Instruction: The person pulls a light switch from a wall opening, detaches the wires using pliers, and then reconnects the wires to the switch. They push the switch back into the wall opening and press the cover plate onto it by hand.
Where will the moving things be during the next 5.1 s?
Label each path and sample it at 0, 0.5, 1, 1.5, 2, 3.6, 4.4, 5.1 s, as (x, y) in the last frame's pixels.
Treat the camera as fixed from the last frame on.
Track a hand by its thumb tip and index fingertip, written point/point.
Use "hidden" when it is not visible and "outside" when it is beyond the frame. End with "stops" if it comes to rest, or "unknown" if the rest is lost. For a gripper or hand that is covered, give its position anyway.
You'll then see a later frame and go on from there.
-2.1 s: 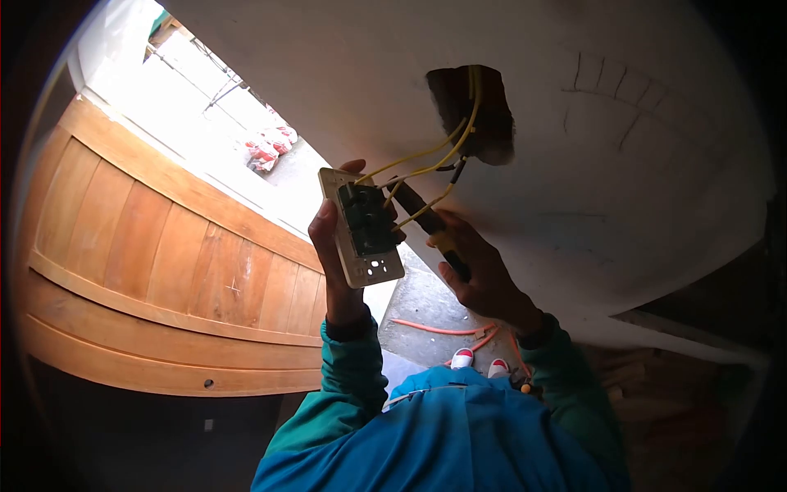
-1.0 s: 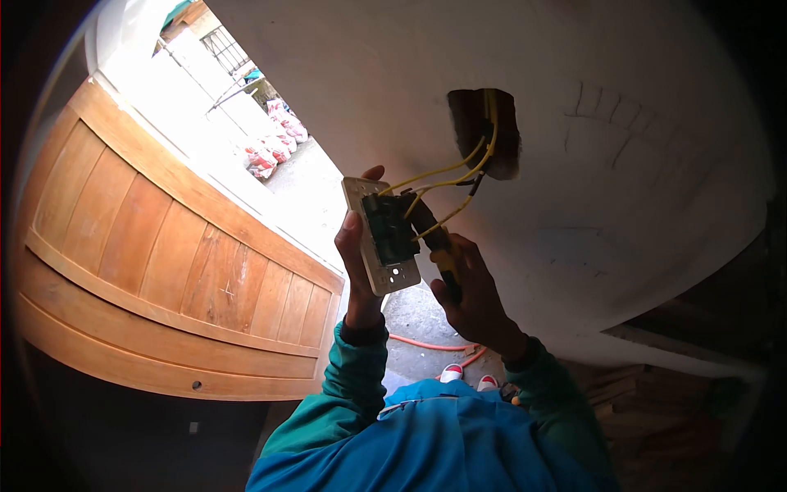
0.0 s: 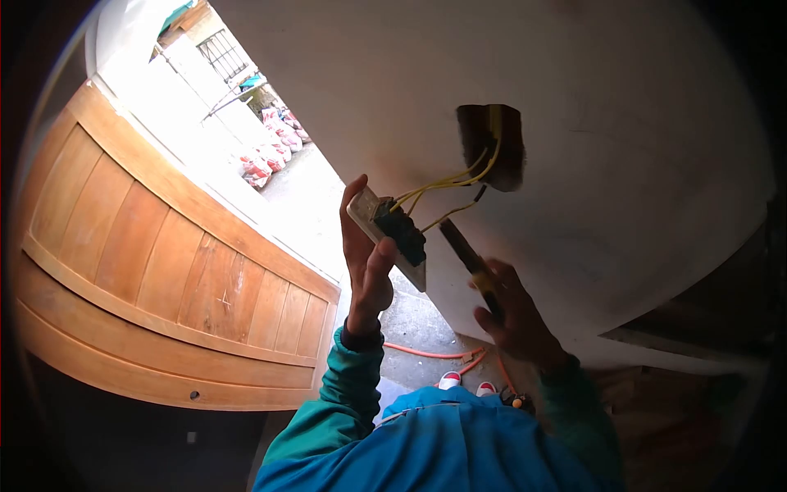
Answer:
white three-gang light switch: (391, 234) (393, 241) (395, 240) (397, 240) (397, 239) (389, 224) (423, 235) (423, 235)
yellow and black utility knife: (476, 268) (484, 263) (482, 262) (486, 263) (489, 271) (533, 302) (521, 467) hidden
bunch of yellow electrical wires: (455, 182) (460, 183) (461, 184) (456, 183) (450, 183) hidden (425, 167) (444, 179)
left hand: (392, 243)/(363, 178) (406, 260)/(363, 181) (389, 244)/(376, 182) (384, 243)/(376, 187) (357, 217)/(369, 175) (335, 206)/(366, 180) (527, 442)/(538, 439) (519, 448)/(539, 434)
right hand: (474, 310)/(478, 267) (489, 320)/(486, 284) (489, 326)/(495, 300) (493, 331)/(501, 307) (504, 338)/(495, 301) (523, 348)/(532, 325) (500, 488)/(513, 480) (508, 450)/(523, 445)

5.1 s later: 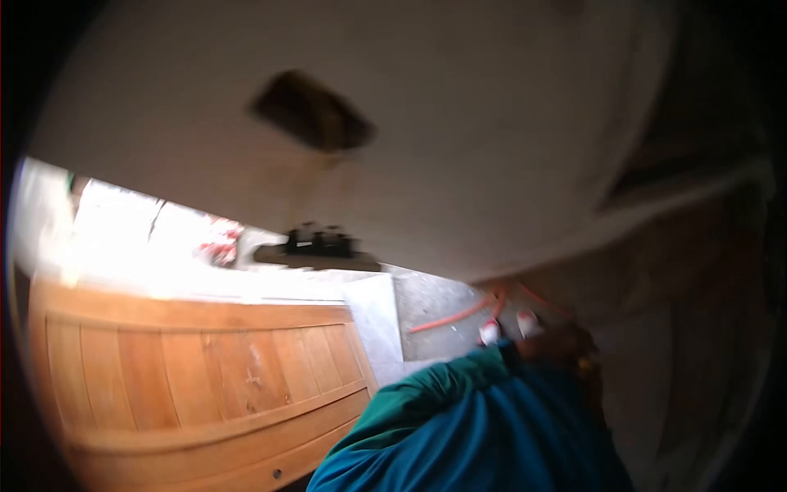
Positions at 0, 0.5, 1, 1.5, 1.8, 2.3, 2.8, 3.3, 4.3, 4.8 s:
white three-gang light switch: (317, 252) (318, 259) (456, 97) (487, 84) (471, 87) (421, 205) (395, 204) (359, 221) (349, 180) (339, 205)
bunch of yellow electrical wires: (315, 178) (332, 178) (404, 109) (439, 72) (428, 83) (398, 151) (389, 148) (350, 171) (321, 147) (327, 156)
left hand: (576, 373)/(589, 348) (303, 323)/(295, 240) (370, 186)/(326, 145) (366, 132)/(339, 100) (368, 130)/(327, 108) (360, 166)/(334, 149) (361, 176)/(331, 156) (349, 188)/(321, 160) (325, 183)/(308, 169) (348, 187)/(326, 164)
right hand: (572, 373)/(584, 360) (456, 354)/(473, 281) (360, 170)/(452, 3) (356, 170)/outside (358, 178)/outside (430, 117)/(426, 99) (397, 133)/(388, 123) (353, 142)/(370, 154) (311, 101)/(330, 91) (310, 104)/(321, 87)

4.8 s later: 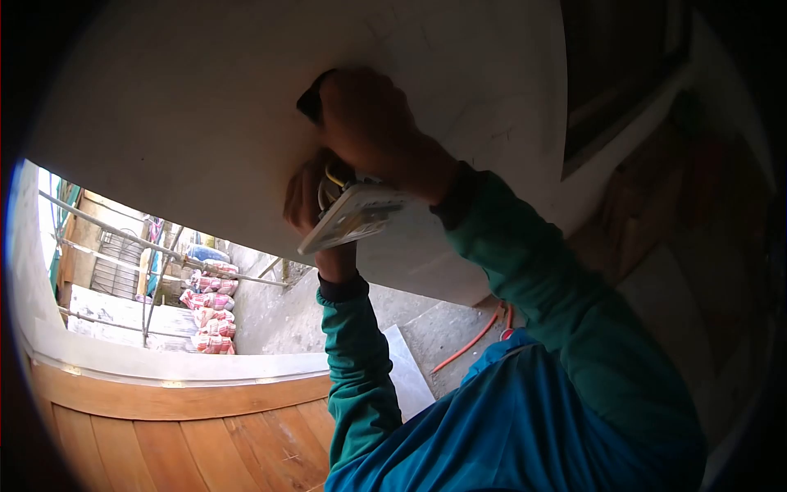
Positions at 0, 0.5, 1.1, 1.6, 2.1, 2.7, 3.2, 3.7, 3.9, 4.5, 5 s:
white three-gang light switch: (353, 214) (401, 161) (388, 114) (377, 113) (421, 98) (400, 98) (404, 98) (403, 103) (402, 102) (412, 114) (399, 100)
bunch of yellow electrical wires: (331, 180) (373, 147) (355, 115) (351, 116) (395, 87) (384, 83) (383, 88) (384, 93) (380, 96) (365, 112) (361, 100)
left hand: (355, 200)/(331, 186) (363, 158)/(353, 127) (338, 134)/(314, 104) (353, 148)/(333, 142) (431, 159)/(420, 160) (418, 161)/(403, 160) (425, 158)/(410, 164) (413, 157)/(398, 159) (414, 157)/(399, 161) (408, 165)/(400, 167) (413, 159)/(401, 162)
right hand: (323, 119)/(329, 106) (408, 224)/(383, 129) (394, 150)/(369, 62) (383, 141)/(353, 61) (411, 126)/(410, 26) (387, 133)/(401, 21) (386, 140)/(401, 27) (395, 141)/(399, 29) (391, 145)/(395, 32) (388, 162)/(393, 63) (383, 147)/(368, 48)

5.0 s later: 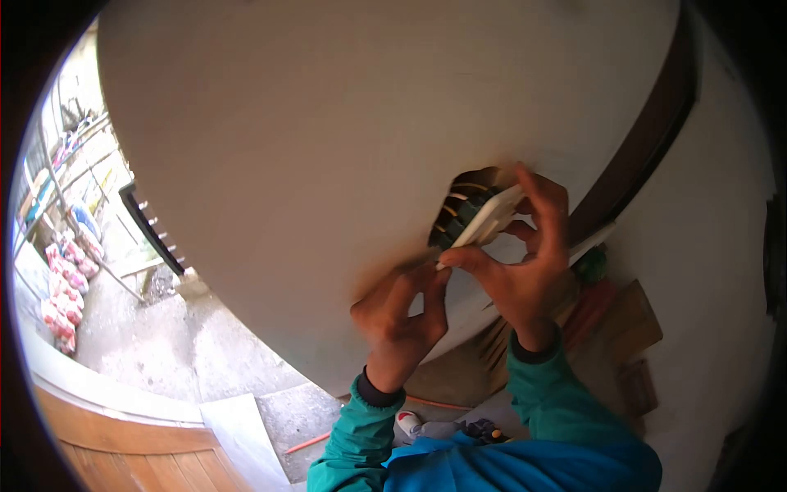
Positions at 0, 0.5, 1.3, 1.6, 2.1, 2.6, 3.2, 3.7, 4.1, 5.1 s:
white three-gang light switch: (480, 219) (489, 227) (448, 240) (439, 250) (496, 251) (502, 244) (372, 328) (406, 336) (380, 328) (444, 296)
bunch of yellow electrical wires: (459, 200) (472, 207) (442, 210) (443, 215) (455, 232) (449, 219) (363, 275) (383, 299) (359, 284) (422, 261)
left hand: (436, 273)/(432, 273) (450, 275)/(442, 275) (392, 284)/(397, 282) (382, 283)/(388, 280) (388, 258)/(396, 234) (397, 231)/(420, 199) (409, 309)/(401, 258) (386, 281)/(408, 258) (390, 282)/(368, 236) (389, 247)/(416, 230)
right hand: (439, 256)/(514, 166) (450, 262)/(530, 166) (416, 278)/(496, 199) (415, 288)/(493, 213) (463, 292)/(530, 211) (467, 287)/(535, 196) (527, 232)/(480, 218) (397, 211)/(397, 206) (386, 219)/(394, 212) (537, 246)/(534, 223)

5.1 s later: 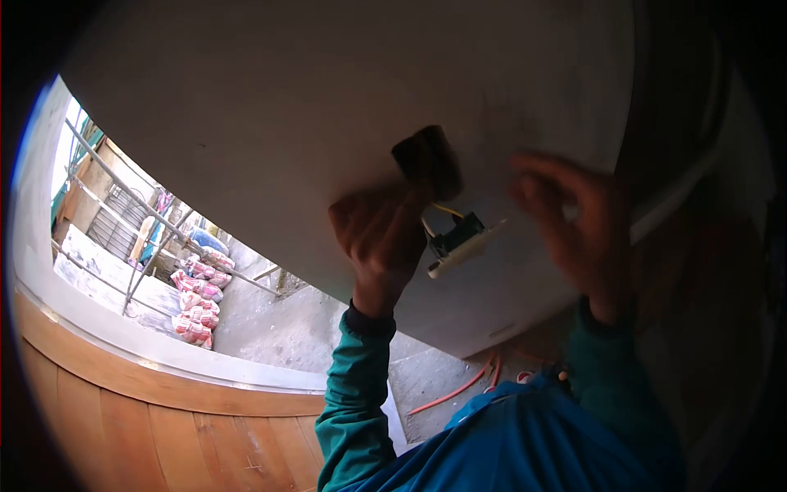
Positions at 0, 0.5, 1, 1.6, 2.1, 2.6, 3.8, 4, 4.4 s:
white three-gang light switch: (461, 244) (470, 214) (482, 211) (480, 191) (483, 183) (503, 184) (479, 174) (485, 171) (484, 168)
bunch of yellow electrical wires: (434, 216) (441, 195) (441, 195) (446, 176) (450, 172) (463, 169) (464, 168) (473, 163) (476, 162)
left hand: (406, 210)/(418, 193) (410, 196)/(422, 175) (410, 205)/(406, 201) (425, 188)/(414, 189) (442, 234)/(437, 213) (476, 238)/(464, 229) (468, 236)/(463, 221) stops
right hand: (525, 183)/(520, 160) (447, 259)/(478, 173) (462, 252)/(493, 177) (466, 233)/(493, 150) (466, 226)/(503, 136) (472, 227)/(513, 122) (449, 215)/(502, 93) (467, 207)/(508, 91) (464, 210)/(511, 92)

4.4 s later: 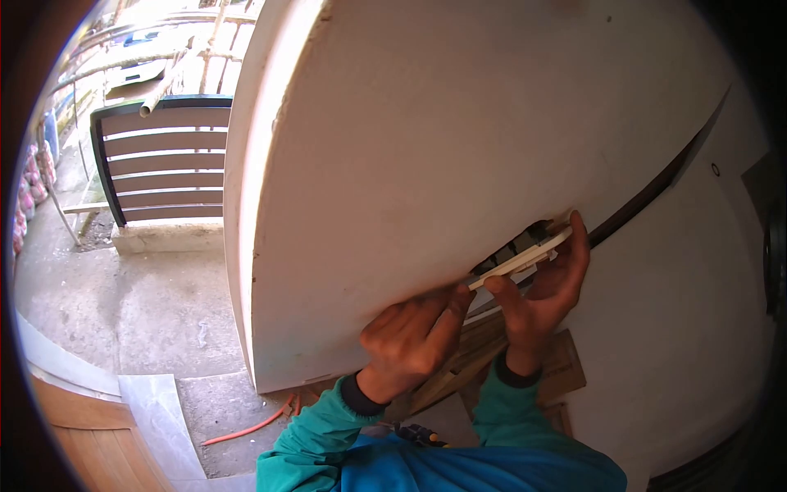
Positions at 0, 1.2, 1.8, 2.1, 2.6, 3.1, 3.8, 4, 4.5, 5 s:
white three-gang light switch: (521, 256) (469, 218) (472, 208) (472, 202) (473, 198) (484, 212) (481, 219) (487, 220) (478, 209) (475, 203)
left hand: (450, 299)/(463, 285) (402, 247)/(496, 154) (399, 246)/(500, 153) (393, 237)/(502, 150) (397, 233)/(500, 139) (419, 230)/(534, 156) (407, 234)/(524, 160) (410, 239)/(537, 168) (411, 245)/(501, 145) (401, 237)/(507, 146)
right hand: (482, 282)/(572, 215) (446, 215)/(550, 195) (447, 223)/(544, 182) (448, 219)/(539, 175) (450, 218)/(542, 173) (447, 231)/(555, 184) (455, 240)/(562, 188) (456, 248)/(557, 184) (456, 245)/(544, 180) (455, 242)/(540, 173)

